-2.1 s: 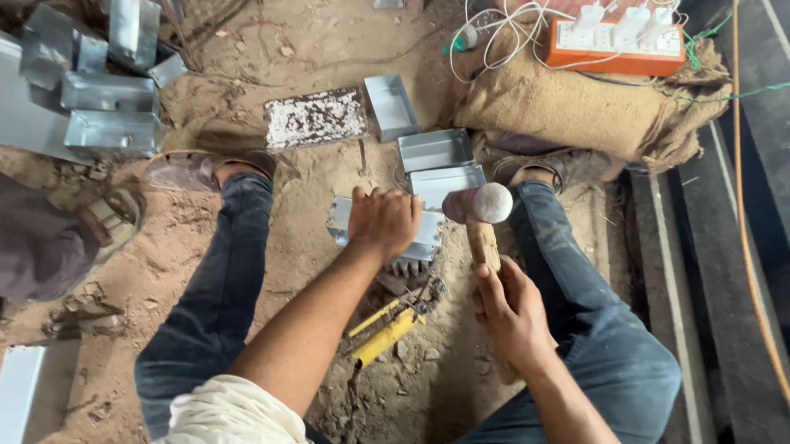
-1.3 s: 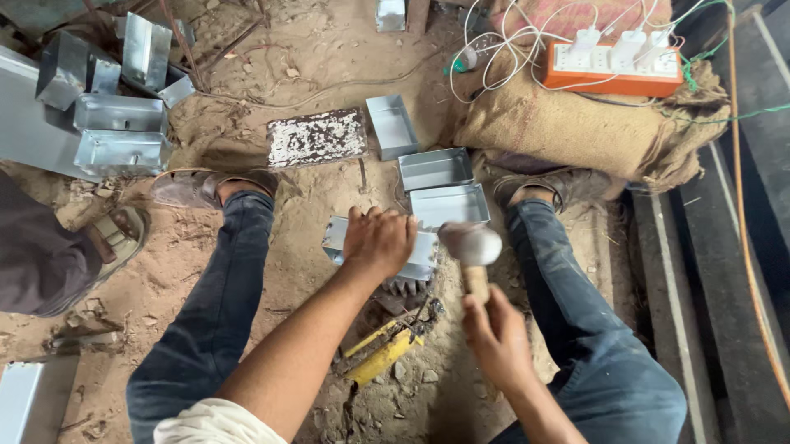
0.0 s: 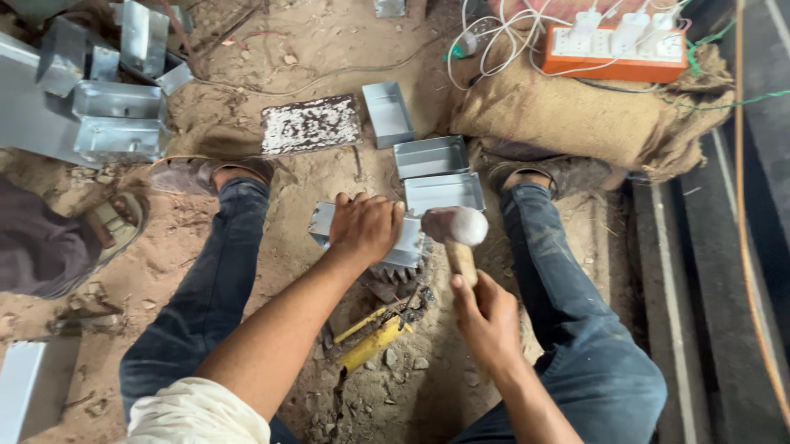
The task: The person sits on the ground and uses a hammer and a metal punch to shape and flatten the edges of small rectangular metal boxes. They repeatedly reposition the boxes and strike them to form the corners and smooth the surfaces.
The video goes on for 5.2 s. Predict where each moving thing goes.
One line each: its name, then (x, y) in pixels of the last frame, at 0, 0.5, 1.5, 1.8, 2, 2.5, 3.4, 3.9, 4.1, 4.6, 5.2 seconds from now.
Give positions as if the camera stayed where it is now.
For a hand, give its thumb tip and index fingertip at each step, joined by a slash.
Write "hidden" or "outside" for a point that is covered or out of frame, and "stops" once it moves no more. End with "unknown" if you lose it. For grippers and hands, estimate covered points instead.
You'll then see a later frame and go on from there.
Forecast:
wooden-handled hammer: (462, 258) (471, 260) (482, 252) (485, 253) (480, 255) (458, 264) (458, 240) (454, 260) (465, 256) (486, 260) (492, 256)
rectangular sheet-metal box with handled lid: (368, 234) (370, 230) (374, 235) (372, 236) (380, 245) (376, 227) (379, 228) (374, 224) (376, 227) (377, 226) (404, 226)
left hand: (404, 203)/(391, 222) (399, 204)/(389, 219) (383, 240)/(377, 206) (373, 215)/(346, 182) (389, 212)/(382, 197) (393, 202)/(387, 201) (394, 205)/(388, 204) (393, 203)/(387, 203) (392, 203)/(387, 204) (412, 242)/(408, 194) (386, 254)/(377, 202)
right hand: (458, 278)/(456, 288) (467, 277)/(467, 298) (474, 270)/(471, 294) (477, 269)/(472, 293) (472, 271)/(470, 294) (454, 284)/(465, 285) (452, 258)/(458, 281) (448, 281)/(467, 298) (457, 275)/(459, 295) (475, 271)/(468, 290) (485, 269)/(475, 288)

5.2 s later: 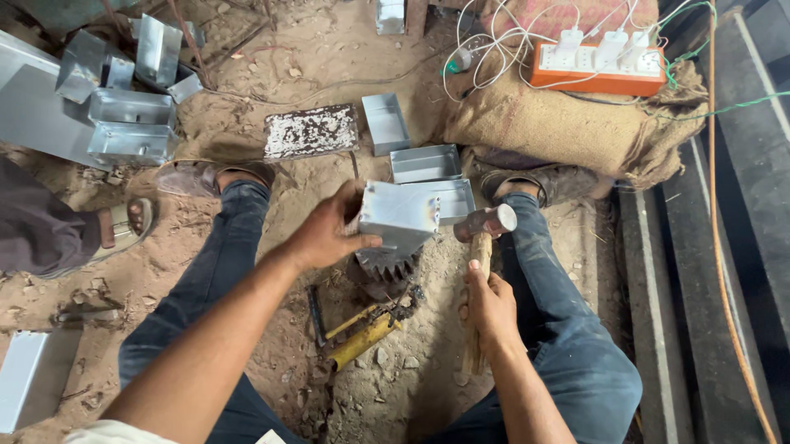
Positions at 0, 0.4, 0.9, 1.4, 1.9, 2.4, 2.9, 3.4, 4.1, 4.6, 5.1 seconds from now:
wooden-handled hammer: (480, 252) (477, 249) (485, 261) (466, 245) (463, 253) (462, 252) (456, 253) (464, 257) (458, 255) (423, 257) (443, 274)
rectangular sheet-metal box with handled lid: (397, 218) (388, 220) (388, 220) (387, 217) (389, 226) (385, 223) (385, 200) (385, 205) (383, 203) stops
left hand: (379, 244)/(373, 195) (382, 244)/(366, 177) (381, 228)/(383, 189) (382, 227)/(382, 191) (392, 239)/(381, 199) (392, 230)/(386, 223) (413, 248)/(412, 247) (417, 248)/(412, 236) (414, 247)/(412, 243) (413, 249)/(410, 252) (412, 250)/(406, 247)
right hand: (473, 263)/(464, 282) (469, 263)/(463, 285) (476, 279)/(464, 276) (464, 264)/(455, 288) (462, 266)/(453, 291) (462, 266)/(452, 292) (451, 273)/(451, 289) (452, 267)/(456, 285) (447, 267)/(455, 284) (423, 281)/(443, 289) (433, 288)/(445, 291)

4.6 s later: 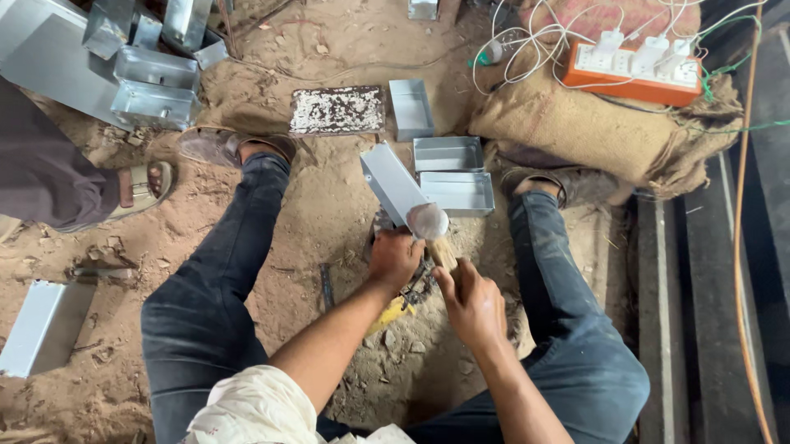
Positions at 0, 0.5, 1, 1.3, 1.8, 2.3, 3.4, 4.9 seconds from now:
wooden-handled hammer: (441, 252) (462, 269) (449, 275) (460, 263) (489, 282) (465, 285) (474, 288) (455, 357)
rectangular sheet-metal box with handled lid: (395, 189) (400, 193) (396, 192) (398, 192) (399, 193) (394, 221) (391, 222) (401, 245)
left hand: (427, 244)/(423, 248) (425, 245)/(419, 242) (415, 251)/(415, 252) (428, 245)/(425, 244) (402, 219)/(398, 217) (394, 197)/(392, 212) (410, 203)/(402, 206) (378, 286)/(385, 263)
right hand: (440, 275)/(458, 285) (452, 282)/(462, 286) (442, 288)/(454, 292) (458, 278)/(452, 285) (487, 261)/(479, 275) (456, 274)/(454, 280) (468, 309)/(479, 303) (443, 302)/(427, 248)

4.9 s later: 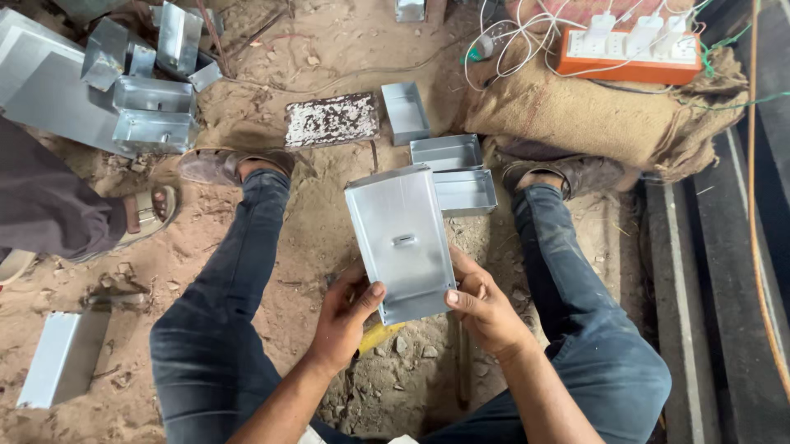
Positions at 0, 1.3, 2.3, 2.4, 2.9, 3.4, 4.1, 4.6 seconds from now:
rectangular sheet-metal box with handled lid: (400, 244) (409, 276) (406, 283) (406, 287) (409, 283) (414, 286) (403, 274) (401, 273)
left hand: (379, 287)/(386, 264) (373, 294)/(386, 273) (378, 301)/(389, 294) (381, 300)/(394, 295) (388, 312)/(400, 307) (386, 324)/(396, 298) (378, 329)/(373, 274) (378, 328)/(372, 278)
right hand: (445, 301)/(427, 245) (443, 276)/(432, 247) (436, 277)/(426, 272) (437, 278)/(425, 274) (442, 279)/(433, 283) (445, 276)/(433, 272) (451, 267)/(427, 262) (442, 283)/(418, 273)

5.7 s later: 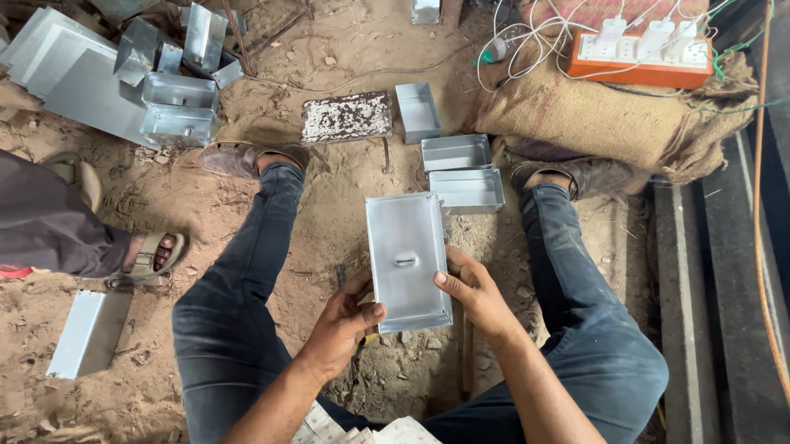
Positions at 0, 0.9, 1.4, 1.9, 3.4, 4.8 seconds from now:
left hand: (383, 308)/(383, 267) (378, 311)/(392, 277) (377, 311)/(384, 274) (373, 309)/(384, 274) (373, 305)/(378, 271) (247, 234)/(251, 205)
right hand: (434, 275)/(424, 250) (455, 276)/(421, 273) (448, 277)/(419, 273) (445, 278)/(417, 275) (432, 270)/(420, 286) (441, 271)/(437, 272)

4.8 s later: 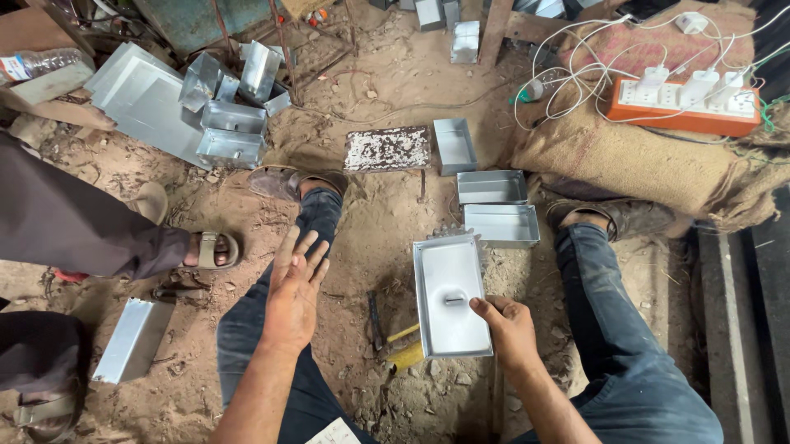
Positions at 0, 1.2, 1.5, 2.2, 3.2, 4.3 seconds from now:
left hand: (294, 257)/(296, 229) (421, 323)/(421, 308) (420, 323)/(420, 308) (426, 331)/(426, 309) (420, 338)/(422, 307) (458, 345)/(424, 293)
right hand: (475, 303)/(470, 303) (469, 300)/(464, 304) (469, 301)/(465, 305) (472, 298)/(464, 305) (486, 291)/(462, 296) (454, 314)/(482, 276)

